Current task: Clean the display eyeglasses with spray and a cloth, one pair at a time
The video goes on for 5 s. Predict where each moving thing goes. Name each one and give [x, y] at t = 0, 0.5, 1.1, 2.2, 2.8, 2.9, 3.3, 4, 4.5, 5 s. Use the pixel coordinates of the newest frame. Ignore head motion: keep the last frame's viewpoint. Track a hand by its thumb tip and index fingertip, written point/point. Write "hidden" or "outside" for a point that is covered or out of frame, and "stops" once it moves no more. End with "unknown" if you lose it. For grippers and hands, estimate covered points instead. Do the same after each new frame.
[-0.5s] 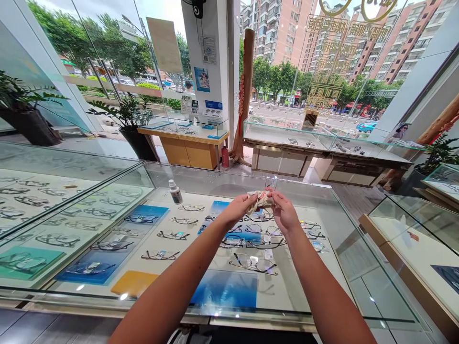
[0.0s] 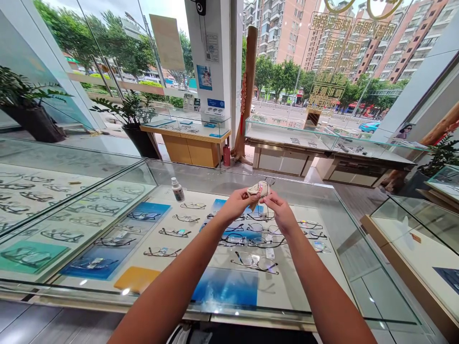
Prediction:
beige cleaning cloth: [257, 192] [259, 192] [259, 192] [246, 190] [249, 199] [249, 200] [248, 200] [254, 212] [259, 209] [260, 202]
thin metal-rimmed eyeglasses: [265, 187] [264, 187] [265, 187] [260, 190] [256, 189] [255, 191] [247, 197] [238, 207] [248, 208] [261, 188]
left hand: [263, 195]/[261, 197] [258, 191]/[264, 196] [260, 193]/[262, 200] [242, 179]/[250, 183] [247, 185]/[255, 191] [250, 186]/[256, 193] [249, 186]/[255, 197] [257, 209]/[250, 206] [262, 208]/[265, 207] [266, 205]/[263, 199]
right hand: [263, 199]/[261, 203] [262, 200]/[260, 204] [261, 201]/[259, 206] [269, 195]/[266, 198] [280, 198]/[270, 202] [279, 198]/[268, 202] [275, 200]/[266, 204] [270, 200]/[267, 203] [271, 198]/[262, 196] [265, 197]/[266, 193]

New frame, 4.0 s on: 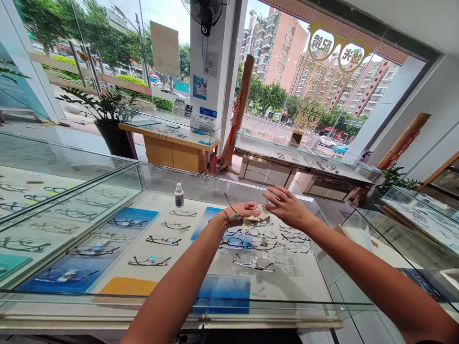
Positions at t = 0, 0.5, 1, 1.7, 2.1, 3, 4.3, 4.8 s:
beige cleaning cloth: [257, 216] [262, 214] [261, 208] [261, 210] [261, 210] [266, 216] [264, 215] [261, 204]
thin metal-rimmed eyeglasses: [244, 212] [253, 213] [262, 196] [262, 199] [260, 198] [268, 202] [269, 204] [263, 201]
left hand: [262, 213]/[253, 211] [266, 212]/[266, 213] [267, 210]/[262, 206] [268, 210]/[261, 208] [267, 207]/[261, 205] [272, 215]/[271, 213] [268, 213]/[266, 214] [259, 198]/[262, 200]
right hand: [270, 207]/[268, 209] [272, 205]/[265, 203] [266, 205]/[265, 201] [267, 208]/[264, 199] [269, 202]/[267, 200] [268, 206]/[265, 207] [272, 203]/[269, 205] [270, 208]/[266, 211]

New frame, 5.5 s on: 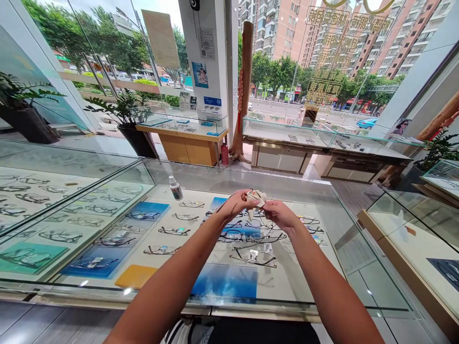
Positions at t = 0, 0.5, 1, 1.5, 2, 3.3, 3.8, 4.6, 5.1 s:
beige cleaning cloth: [255, 201] [255, 199] [255, 197] [256, 198] [259, 197] [203, 182] [191, 192] stops
thin metal-rimmed eyeglasses: [256, 206] [255, 206] [255, 206] [257, 206] [260, 205] [279, 196] [283, 195] [266, 186] [248, 174]
left hand: [262, 203]/[260, 200] [259, 192]/[260, 195] [260, 195]/[258, 197] [262, 198]/[259, 197] [259, 194]/[261, 195] [205, 184]/[197, 176] [260, 197]/[260, 190] [254, 193]/[258, 191] [236, 178]/[238, 178]
right hand: [261, 206]/[262, 210] [259, 203]/[258, 207] [259, 205]/[259, 208] [263, 203]/[263, 206] [265, 200]/[265, 204] [285, 187]/[285, 186] [289, 184]/[287, 183] [278, 187]/[274, 181] [288, 187]/[287, 203]

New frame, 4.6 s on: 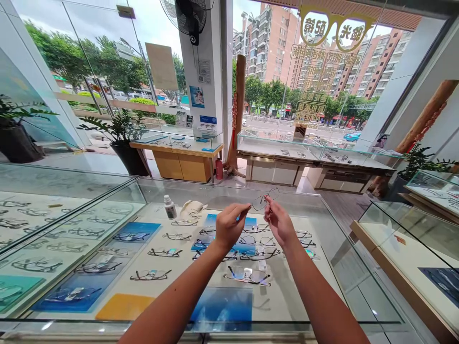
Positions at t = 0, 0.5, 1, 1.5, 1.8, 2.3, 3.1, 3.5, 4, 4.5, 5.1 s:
thin metal-rimmed eyeglasses: [259, 203] [242, 191] [244, 164] [260, 169] [264, 170] [256, 166] [261, 167] [262, 167] [267, 168] stops
left hand: [248, 210]/[252, 208] [231, 197]/[233, 196] [217, 166]/[217, 165] [226, 168]/[226, 163] [232, 170]/[233, 162] [225, 163]/[223, 155] [232, 163]/[227, 157] [231, 164]/[228, 158] [236, 168]/[235, 162] [237, 170]/[236, 163] [235, 176]/[237, 168]
right hand: [271, 203]/[267, 197] [280, 203]/[279, 218] [285, 169]/[292, 182] [297, 172]/[291, 167] [299, 169]/[300, 164] [288, 172]/[289, 166] [294, 173]/[294, 169] [294, 173]/[294, 171] [301, 172]/[301, 169] [303, 172]/[304, 170] [298, 168]/[302, 163]

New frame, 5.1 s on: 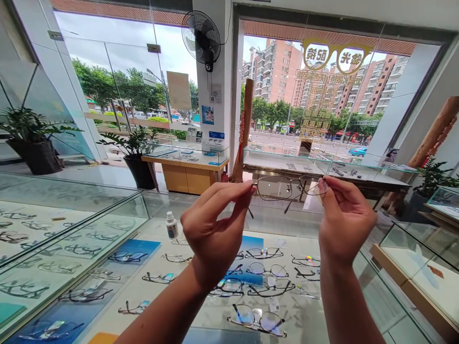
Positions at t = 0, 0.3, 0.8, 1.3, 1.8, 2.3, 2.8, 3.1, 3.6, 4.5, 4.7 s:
thin metal-rimmed eyeglasses: [288, 188] [289, 187] [292, 188] [280, 183] [280, 182] [277, 185] [274, 185] [274, 183] [281, 184] [258, 209] [256, 211]
left hand: [250, 194]/[254, 184] [252, 193]/[255, 184] [254, 194]/[257, 186] [243, 178]/[240, 171] [242, 181]/[241, 174] [240, 185]/[242, 179] [239, 187]/[241, 185] [240, 186]/[241, 183] [242, 185]/[244, 180] [246, 188]/[247, 190] [246, 188]/[248, 191]
right hand: [322, 184]/[326, 179] [324, 184]/[328, 179] [326, 184]/[329, 179] [320, 192]/[323, 188] [318, 186]/[323, 181] [321, 182]/[321, 175] [316, 181]/[313, 174] [315, 180]/[309, 176] [318, 179]/[310, 179] [263, 204]/[262, 206] [261, 208]/[261, 211]

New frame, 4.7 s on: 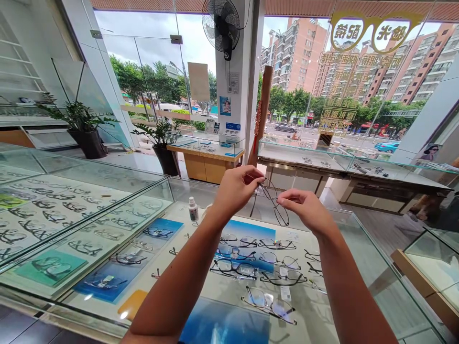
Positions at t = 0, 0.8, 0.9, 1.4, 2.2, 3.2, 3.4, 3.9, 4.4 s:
thin metal-rimmed eyeglasses: [273, 203] [288, 193] [296, 201] [334, 260] [326, 242] [329, 245] stops
black-framed eyeglasses: [283, 278] [283, 278] [283, 278] [283, 278] [283, 278] [283, 278] [283, 278] [283, 278] [279, 295]
left hand: [263, 179]/[265, 182] [274, 183]/[271, 186] [289, 198]/[286, 203] [356, 281]/[338, 276] [332, 243]/[326, 237] [329, 245]/[324, 244] [315, 267]/[308, 264] [273, 303]/[272, 297] [278, 306]/[276, 308]
right hand: [277, 200]/[277, 203] [292, 197]/[289, 197] [299, 202]/[296, 203] [346, 288]/[332, 270] outside/[405, 334] outside/[411, 343] outside/[411, 342] outside/[412, 341] outside

